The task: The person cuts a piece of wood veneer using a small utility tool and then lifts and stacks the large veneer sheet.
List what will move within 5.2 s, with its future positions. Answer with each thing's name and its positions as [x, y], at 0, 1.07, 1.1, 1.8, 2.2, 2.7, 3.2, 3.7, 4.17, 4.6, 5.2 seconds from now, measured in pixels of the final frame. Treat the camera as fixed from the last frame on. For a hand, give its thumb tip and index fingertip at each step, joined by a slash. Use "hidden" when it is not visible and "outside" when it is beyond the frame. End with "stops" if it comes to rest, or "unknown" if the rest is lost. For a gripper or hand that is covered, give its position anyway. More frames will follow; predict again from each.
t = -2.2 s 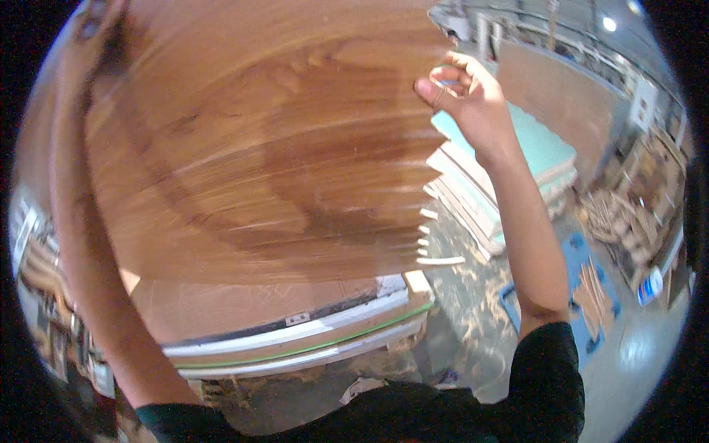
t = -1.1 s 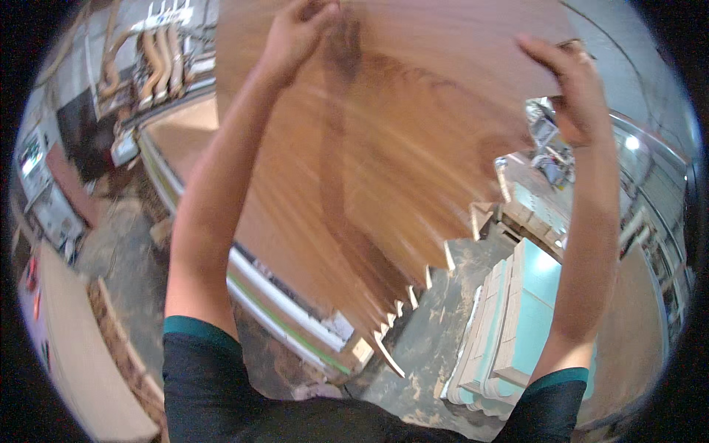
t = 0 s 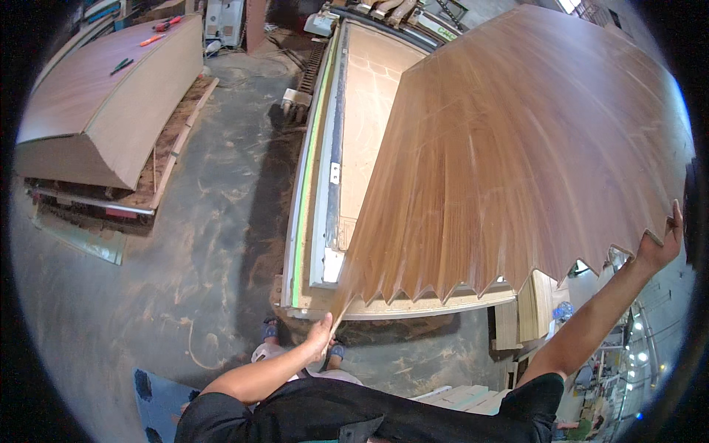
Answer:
large wood-grain sheet with zigzag edge: [515, 166] [532, 232] [531, 232] [529, 216] [528, 215] [501, 221] [504, 228] [483, 212] [451, 218] [478, 217] [477, 213]
left hand: [328, 312]/[335, 328] [214, 223]/[202, 234] [211, 218]/[199, 233] [194, 153]/[178, 175] [207, 180]/[194, 205] [225, 256]/[217, 274] [222, 269]/[215, 288] [223, 337]/[227, 350] [231, 356]/[237, 370] [240, 337]/[245, 352] [306, 338]/[271, 357]
right hand: [670, 217]/[674, 199] [564, 321]/[559, 318] [561, 325]/[556, 321] [534, 336]/[530, 325] [514, 342]/[511, 337] [493, 354]/[490, 350] [486, 354]/[481, 356] [489, 339]/[485, 338] [487, 316]/[481, 316] [490, 297]/[486, 296] [483, 298]/[474, 291]

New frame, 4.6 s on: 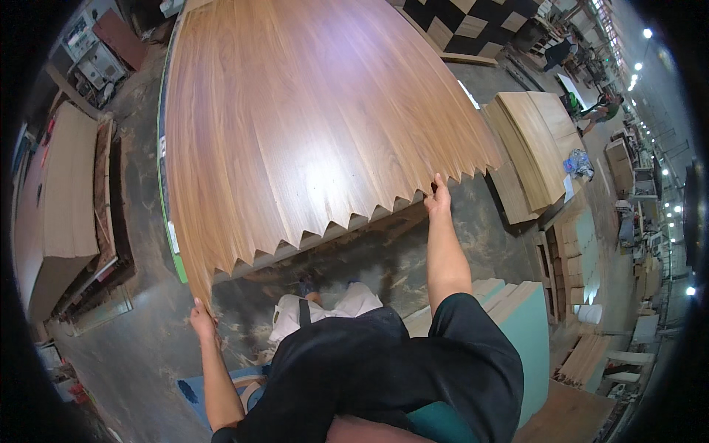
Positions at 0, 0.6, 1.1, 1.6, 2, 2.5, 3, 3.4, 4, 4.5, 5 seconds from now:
large wood-grain sheet with zigzag edge: [310, 105] [323, 96] [314, 106] [298, 105] [293, 124] [247, 199] [117, 349] [122, 404] stops
left hand: [196, 296]/[207, 307] [238, 278]/[219, 304] [270, 247]/[276, 248] [263, 231]/[270, 233] [265, 224]/[272, 227] [280, 236]/[276, 235] [247, 376]/[253, 374] [233, 404]/[235, 401] [213, 400]/[222, 399] [150, 420]/[157, 420] [180, 438]/[186, 437]
right hand: [439, 173]/[435, 173] [425, 177]/[413, 172] [429, 175]/[420, 176] [422, 162]/[417, 166] [422, 156]/[422, 167] [415, 156]/[415, 162] [213, 198]/[211, 191] [159, 298]/[159, 290] [100, 346]/[95, 347] [103, 333]/[105, 332] [100, 380]/[101, 379]

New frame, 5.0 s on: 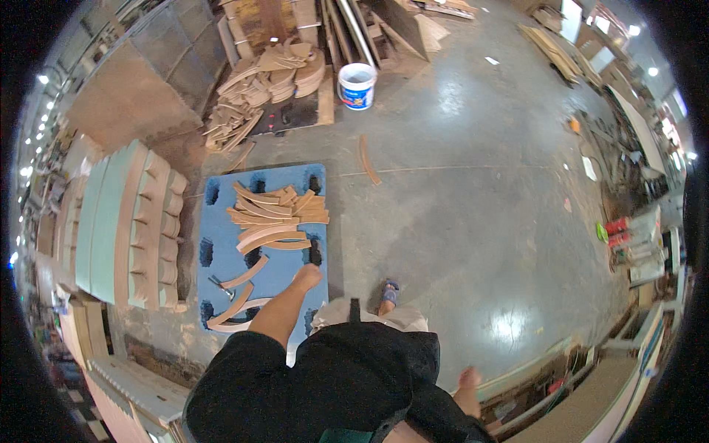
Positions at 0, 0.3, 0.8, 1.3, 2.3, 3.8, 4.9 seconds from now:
claw hammer with dark handle: [222, 288] [222, 288] [222, 288] [222, 288] [222, 288] [222, 288] [236, 294]
left hand: [323, 278]/[318, 275] [302, 279]/[299, 279] [314, 201]/[312, 202] [351, 248]/[350, 258] [425, 327]/[427, 328] outside [200, 419]/[206, 423]
right hand: [471, 362]/[467, 365] [499, 215]/[497, 221] [446, 151]/[442, 152] [363, 106]/[364, 110] [309, 236]/[310, 234] [255, 323]/[258, 322] [237, 283]/[239, 282]

